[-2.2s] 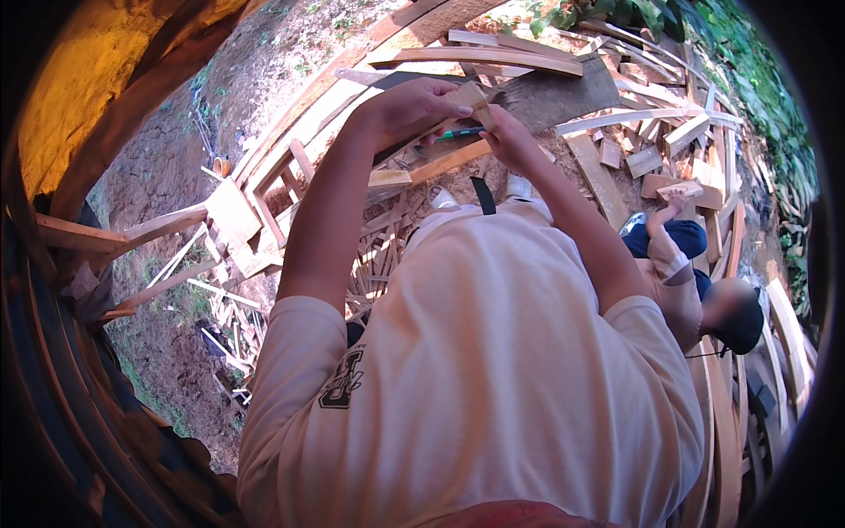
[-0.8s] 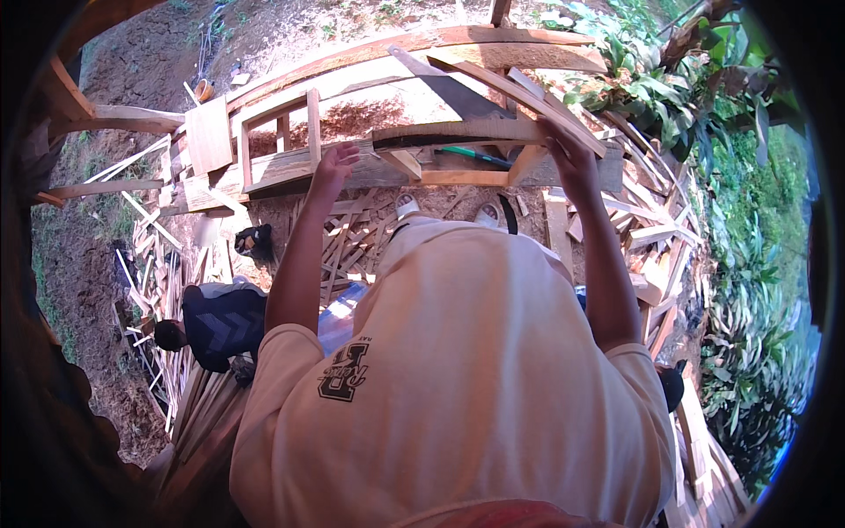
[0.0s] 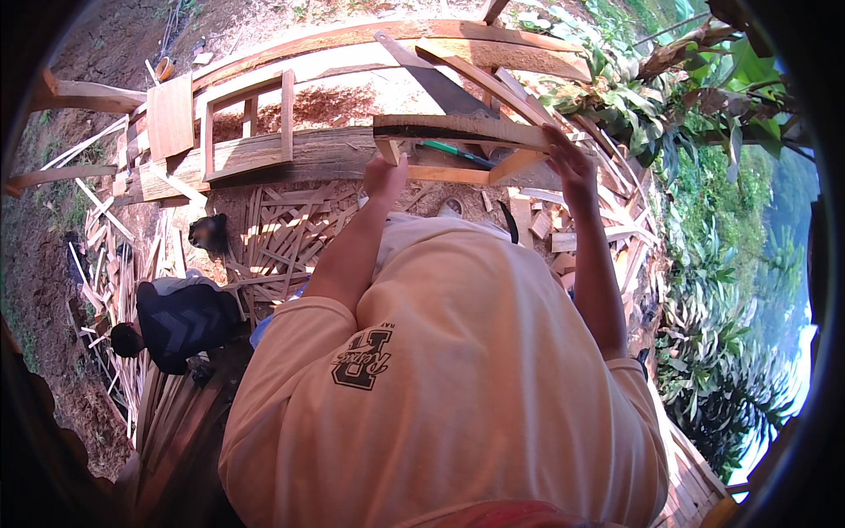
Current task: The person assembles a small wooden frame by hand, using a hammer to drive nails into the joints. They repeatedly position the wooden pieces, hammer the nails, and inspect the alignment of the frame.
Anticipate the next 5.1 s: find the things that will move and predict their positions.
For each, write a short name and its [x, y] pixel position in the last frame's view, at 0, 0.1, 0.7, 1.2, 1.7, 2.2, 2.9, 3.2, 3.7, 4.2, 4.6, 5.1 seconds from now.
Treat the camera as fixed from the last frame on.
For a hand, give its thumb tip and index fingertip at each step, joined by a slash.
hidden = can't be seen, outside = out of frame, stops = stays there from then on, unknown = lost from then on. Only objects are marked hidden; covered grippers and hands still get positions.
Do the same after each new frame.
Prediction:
rectangular wooden frame: [456, 148] [456, 149] [450, 149] [442, 150] [469, 154] [449, 153] [439, 150] [436, 149] [431, 161] [435, 179] [441, 181] [444, 182]
left hand: [407, 157]/[393, 161] [403, 157]/[395, 164] [396, 160]/[389, 160] [393, 163]/[387, 165] [413, 97]/[402, 64] [518, 172]/[514, 143] [511, 169]/[512, 143] [513, 177]/[513, 150] [515, 185]/[514, 159] [526, 199]/[526, 175] [539, 200]/[539, 181] [545, 201]/[543, 182]
right hand: [551, 148]/[547, 129] [551, 149]/[547, 128] [544, 152]/[542, 132] [538, 156]/[534, 134] [531, 165]/[533, 139] [514, 172]/[519, 148] [504, 169]/[511, 146] [507, 174]/[510, 148] [513, 183]/[517, 157] [514, 201]/[525, 176] [444, 183]/[445, 178] [405, 149]/[403, 147]

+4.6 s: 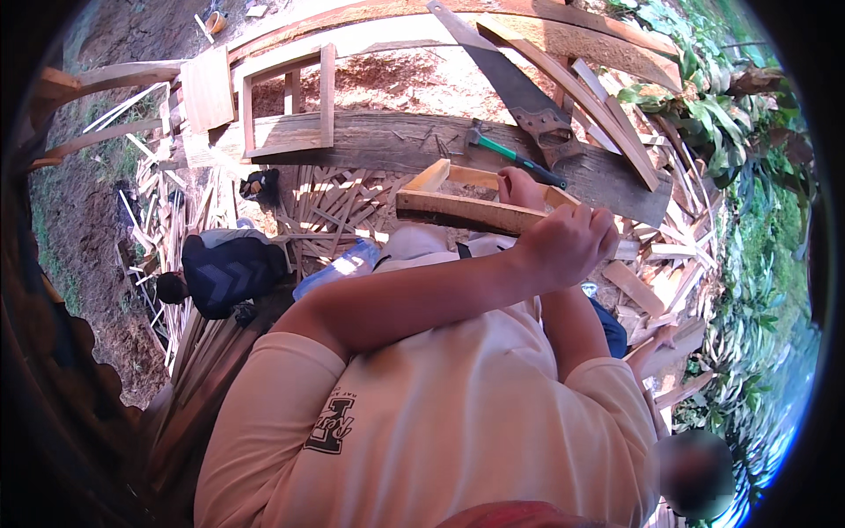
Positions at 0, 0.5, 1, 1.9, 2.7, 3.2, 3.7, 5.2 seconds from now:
rectangular wooden frame: [486, 203] [490, 205] [484, 205] [493, 192] [497, 192] stops
small metal nail: hidden hidden hidden [611, 243] [618, 206] hidden hidden hidden
left hand: [591, 246]/[596, 227] [597, 252]/[600, 230] [589, 248]/[595, 226] [581, 228]/[585, 195] [585, 208]/[613, 187] [602, 209]/[604, 199] [602, 212]/[607, 205] [596, 200]/[600, 195]
right hand: [498, 185]/[500, 178] [459, 139]/[457, 137] [459, 142]/[458, 134] [615, 252]/[628, 240] [611, 220]/[630, 206] [612, 218]/[626, 199] [612, 218]/[626, 197] [614, 233]/[609, 216]

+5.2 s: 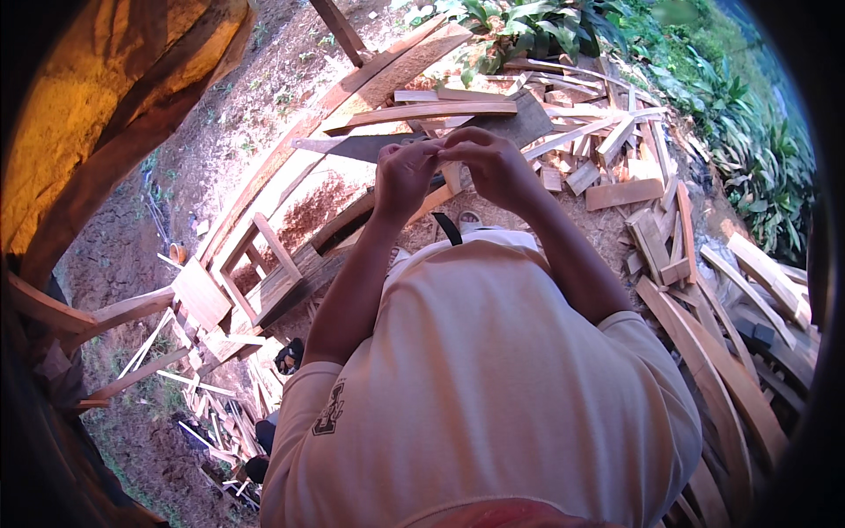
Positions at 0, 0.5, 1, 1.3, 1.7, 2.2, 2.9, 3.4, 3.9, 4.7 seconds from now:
green-handled claw hammer: hidden hidden [383, 175] [383, 175] [378, 175] [365, 168] [438, 64] [714, 349] outside [511, 190]
left hand: [442, 156]/[443, 151] [443, 156]/[439, 156] [456, 172]/[453, 168] [466, 177]/[460, 175] [469, 175]/[462, 173] [471, 177]/[466, 171] [455, 177]/[454, 176] [449, 164]/[448, 159] [453, 147]/[449, 148] [447, 162]/[445, 160]
right hand: [469, 160]/[444, 154] [473, 159]/[471, 156] [455, 181]/[450, 173] [460, 178]/[452, 174] [453, 187]/[453, 178] [446, 178]/[443, 170] [455, 135]/[461, 145] [535, 204]/[538, 189] [489, 242]/[502, 229] [456, 154]/[455, 164]

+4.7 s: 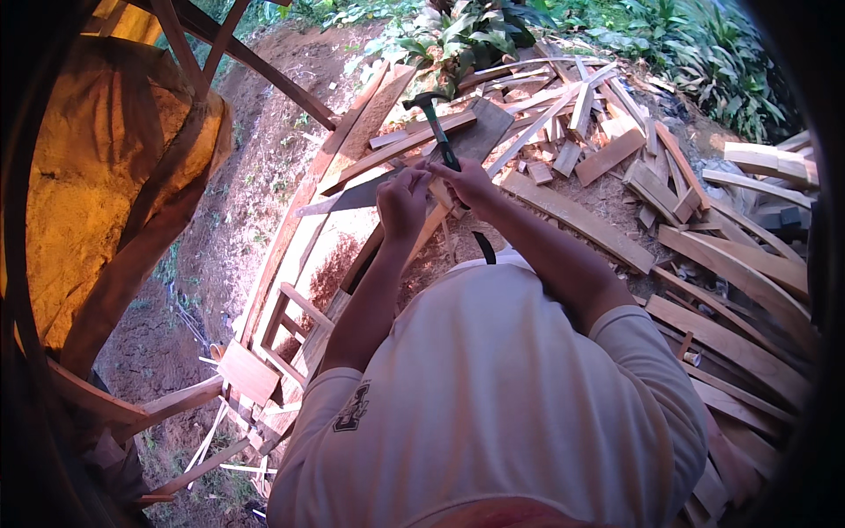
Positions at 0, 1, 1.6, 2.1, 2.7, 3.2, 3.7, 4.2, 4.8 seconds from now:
green-handled claw hammer: [440, 136] [468, 108] [194, 127] [201, 128] [234, 128] [251, 133] [236, 135] [254, 152] [266, 167]
left hand: [426, 174]/[424, 174] [431, 172]/[429, 167] [431, 170]/[428, 169] [431, 170]/[428, 162] [431, 166]/[428, 164] [433, 167]/[429, 165] [434, 168]/[430, 165] [445, 181]/[418, 166] [447, 175]/[423, 174]
right hand: [431, 165]/[434, 175] [470, 163]/[475, 162] [504, 217]/[494, 182] [504, 219]/[494, 184] [502, 213]/[493, 180] [508, 219]/[500, 186] [507, 218]/[501, 189] [513, 211]/[506, 183] [507, 209]/[498, 176]

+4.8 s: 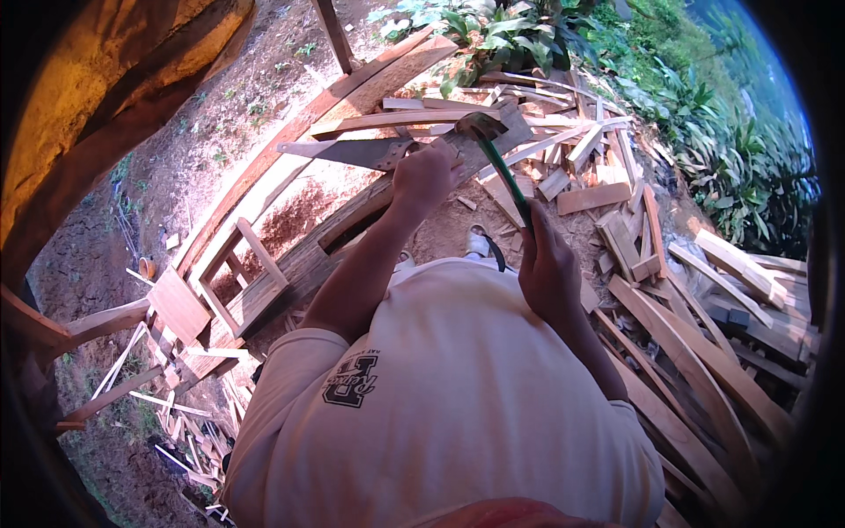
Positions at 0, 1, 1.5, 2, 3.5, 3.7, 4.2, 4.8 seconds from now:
green-handled claw hammer: [503, 169] [537, 153] [497, 174] [522, 159] [558, 136] [502, 179] [499, 178] [566, 134]
left hand: [462, 169]/[439, 158] [460, 171]/[439, 161] [459, 173]/[437, 162] [460, 168]/[436, 156] [437, 177]/[424, 172] [433, 176]/[428, 169] [437, 179]/[430, 173] [428, 179]/[423, 172]
right hand: [526, 234]/[532, 201] [547, 225]/[558, 191] [527, 238]/[531, 206] [530, 233]/[544, 196] [558, 226]/[562, 206] [530, 238]/[536, 234] [523, 238]/[529, 238] [563, 226]/[566, 224]

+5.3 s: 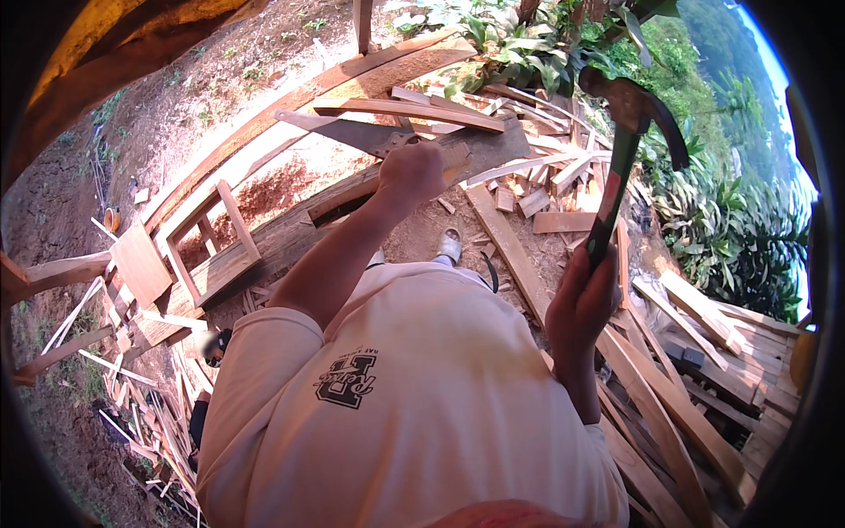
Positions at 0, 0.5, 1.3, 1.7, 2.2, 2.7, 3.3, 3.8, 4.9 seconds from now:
green-handled claw hammer: [618, 172] [656, 189] [560, 169] [524, 180] [530, 182] [624, 159] [613, 194] [505, 186] [567, 157]
right hand: [578, 251]/[579, 253] [575, 252]/[577, 252] [548, 242]/[554, 250] [524, 241]/[531, 250] [534, 248]/[541, 255] [567, 240]/[571, 247] [553, 247]/[555, 252] [519, 243]/[527, 247] [545, 237]/[547, 247]

